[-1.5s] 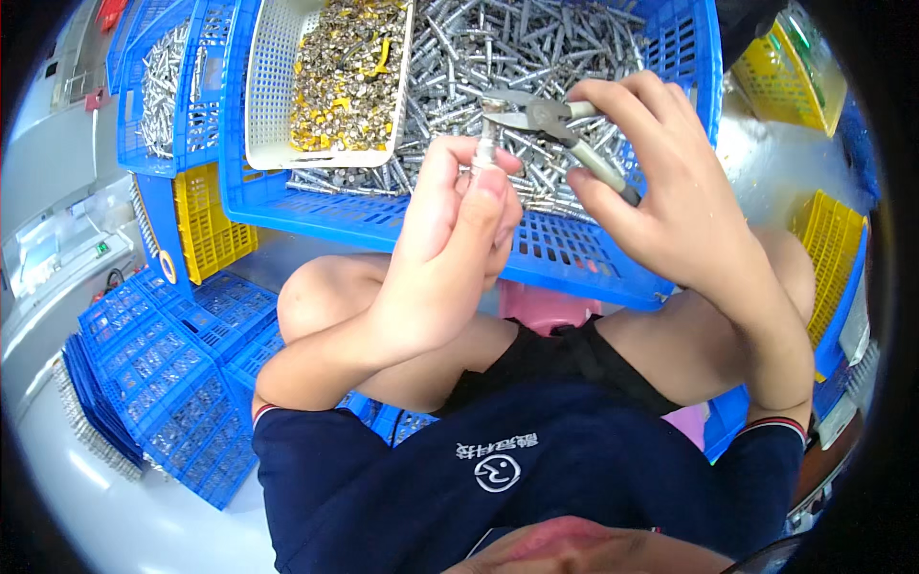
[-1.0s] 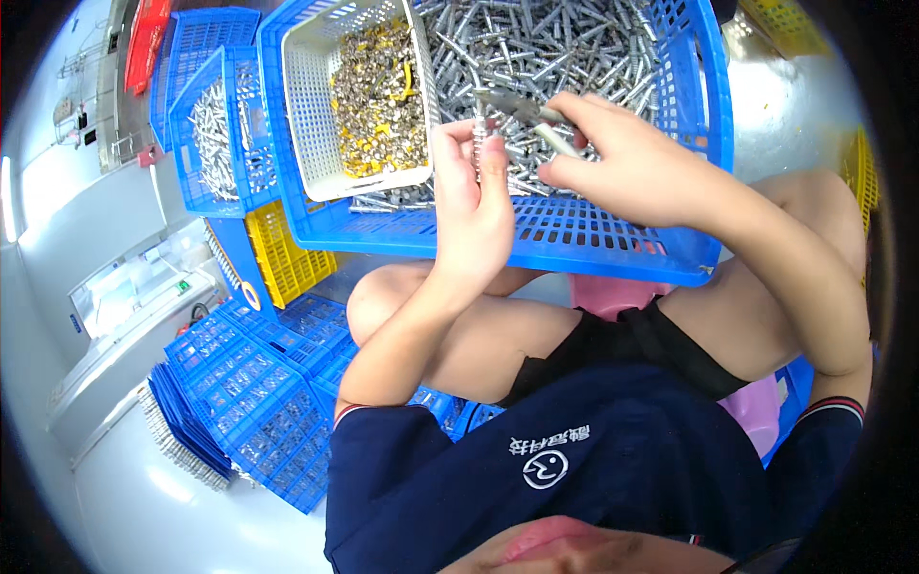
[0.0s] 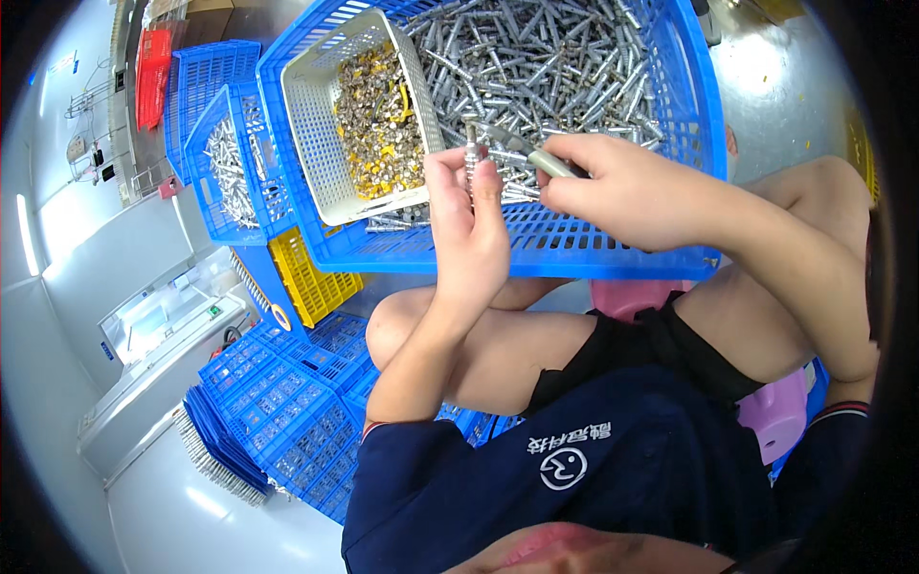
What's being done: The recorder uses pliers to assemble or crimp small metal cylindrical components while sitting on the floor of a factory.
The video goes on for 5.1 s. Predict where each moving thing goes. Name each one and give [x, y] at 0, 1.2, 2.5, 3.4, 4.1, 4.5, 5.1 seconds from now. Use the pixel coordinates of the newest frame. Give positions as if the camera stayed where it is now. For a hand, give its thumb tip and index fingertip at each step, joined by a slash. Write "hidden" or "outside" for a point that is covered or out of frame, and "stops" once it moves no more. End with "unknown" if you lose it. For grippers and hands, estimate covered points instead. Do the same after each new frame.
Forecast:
pliers with pale green handles: [528, 152] [533, 153] [532, 126] [534, 114] [535, 128] [532, 133] [532, 124]
silver metal cylinder: [471, 155] [483, 153] [472, 126] [479, 125] [461, 139] [463, 144] [347, 106]
left hand: [485, 161]/[479, 157] [497, 157]/[493, 163] [467, 134]/[493, 148] [455, 123]/[482, 156] [454, 150]/[454, 193] [454, 153]/[462, 192] [347, 110]/[375, 126]
right hand: [552, 195]/[564, 193] [547, 185]/[555, 197] [553, 167]/[568, 171] [564, 151]/[576, 150] [564, 158]/[578, 162] [558, 165]/[569, 168] [571, 161]/[579, 148]

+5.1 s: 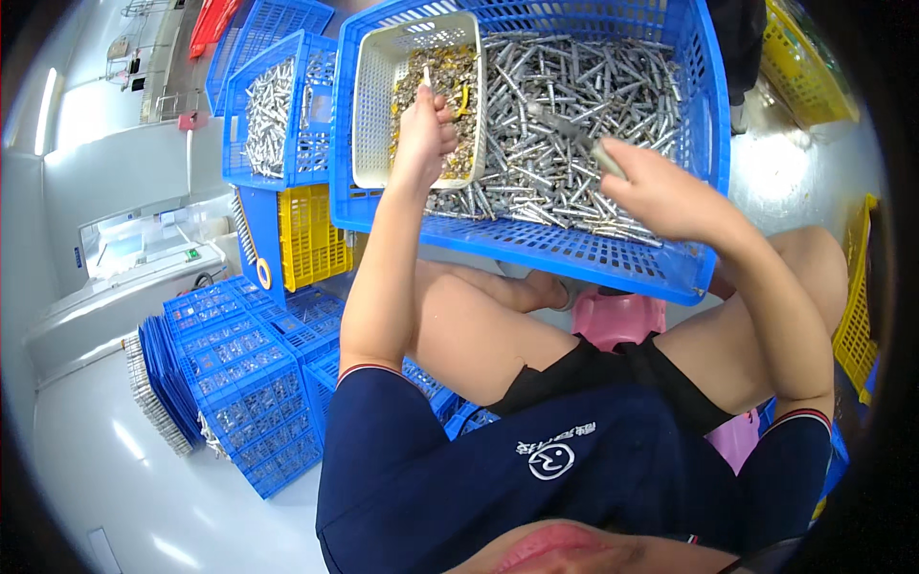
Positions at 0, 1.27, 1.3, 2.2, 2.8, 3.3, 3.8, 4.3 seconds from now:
pliers with pale green handles: [583, 141] hidden hidden hidden hidden [519, 25] [527, 46] [538, 47]
silver metal cylinder: [427, 82] hidden hidden [416, 117] [409, 90] [453, 57] [483, 58] [496, 60]
left hand: [424, 86]/[444, 108] [453, 129]/[448, 137] [452, 132]/[448, 138] [418, 121]/[417, 129] [411, 99]/[413, 106] [448, 64]/[480, 78] [461, 41]/[494, 55] [483, 46]/[512, 62]
right hand: [607, 176]/[613, 171] [533, 140]/[539, 100] [531, 141]/[538, 101] [472, 133]/[487, 103] [497, 100]/[507, 68] [544, 61]/[549, 13] [544, 87]/[557, 60] [552, 89]/[567, 69]

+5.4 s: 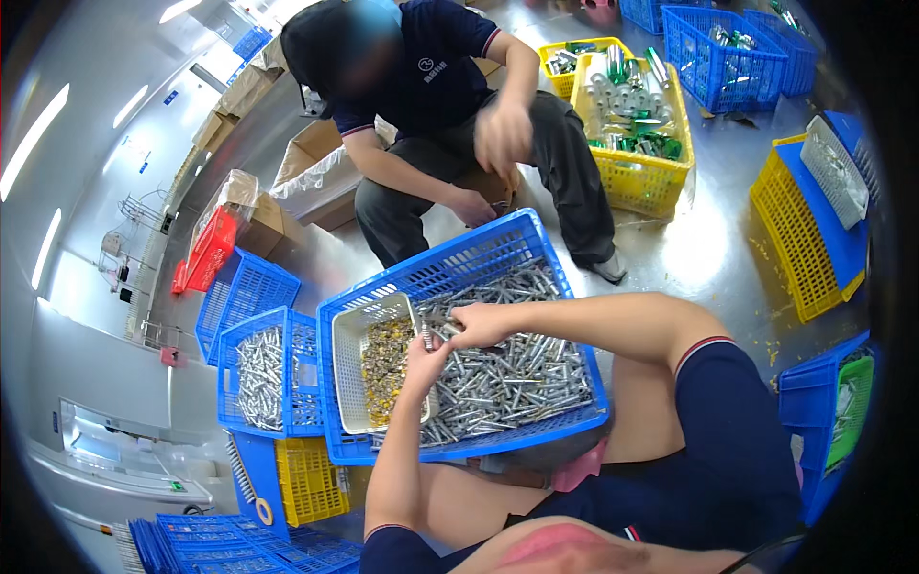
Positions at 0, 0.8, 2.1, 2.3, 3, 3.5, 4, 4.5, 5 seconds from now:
pliers with pale green handles: [449, 323] [459, 333] [468, 328] [464, 325] [466, 328] [467, 337] [466, 340] [454, 336] [441, 327]
silver metal cylinder: [428, 340] [436, 349] [446, 346] [444, 343] [419, 339] [325, 358] hidden hidden hidden
left hand: [446, 338]/[441, 347] [463, 357]/[447, 364] [464, 354]/[456, 364] [464, 353]/[456, 364] [439, 337]/[439, 350] [329, 362]/[327, 357] [259, 426]/[241, 434] [341, 470]/[349, 492] [542, 365]/[537, 349]
right hand: [453, 346]/[461, 330] [473, 350]/[475, 340] [478, 348]/[486, 335] [476, 347]/[484, 334] [476, 343]/[485, 332] [474, 352]/[485, 337] [476, 355]/[484, 339] [471, 349]/[471, 328] [463, 345]/[464, 330]

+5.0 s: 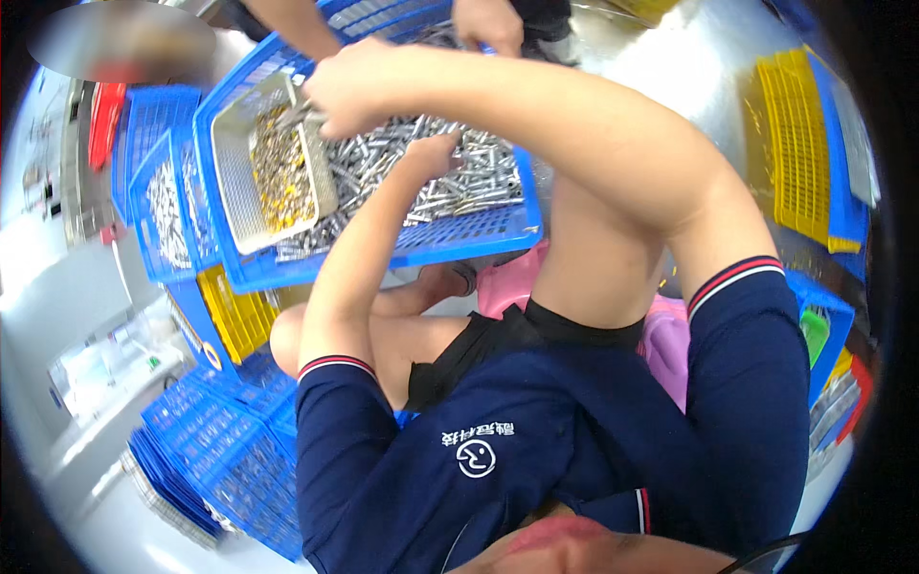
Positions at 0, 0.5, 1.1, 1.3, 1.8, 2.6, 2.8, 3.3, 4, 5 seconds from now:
pliers with pale green handles: [304, 112] hidden hidden hidden hidden [388, 229] [362, 251] [398, 275] [395, 294] [316, 104]
silver metal cylinder: hidden hidden hidden hidden hidden [245, 142] [237, 178] [243, 206] [248, 191] [296, 144]
left hand: [465, 150]/[460, 129] [474, 133]/[469, 107] [411, 124]/[401, 106] [404, 123]/[401, 104] [317, 176]/[320, 175] [256, 144]/[248, 131] [242, 180]/[235, 167] [233, 204]/[227, 182] [248, 193]/[242, 167] [298, 155]/[317, 137]
right hand: [335, 133]/[340, 111] [343, 131]/[334, 108] [364, 119]/[355, 102] [340, 113]/[337, 99] [372, 85]/[371, 83] [363, 210]/[374, 212] [350, 266]/[356, 254] [390, 290]/[400, 273] [388, 311]/[389, 291] [354, 105]/[317, 74]

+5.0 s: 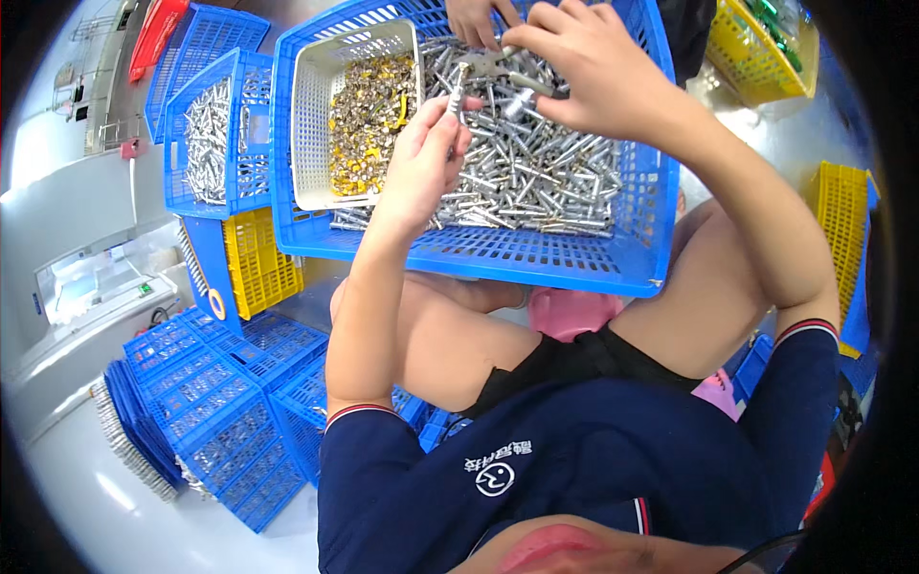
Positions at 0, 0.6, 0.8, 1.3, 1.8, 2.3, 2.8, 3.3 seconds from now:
pliers with pale green handles: [505, 70] [514, 67] [518, 71] [506, 91] [505, 99] [511, 92] [503, 98] [506, 105]
silver metal cylinder: [455, 103] [453, 102] [460, 102] [450, 114] [455, 118] [469, 117] [466, 114] [463, 105]
left hand: [458, 117]/[480, 105] [459, 113]/[478, 106] [463, 116]/[478, 110] [450, 131]/[462, 131] [457, 132]/[468, 137] [468, 131]/[474, 133] [483, 120]/[471, 105] [475, 115]/[458, 100]
right hand: [548, 93]/[523, 39] [566, 102]/[555, 50] [567, 104]/[557, 56] [550, 120]/[546, 88] [536, 136]/[525, 109] [543, 118]/[534, 83] [513, 135]/[513, 96] [504, 140]/[513, 129]

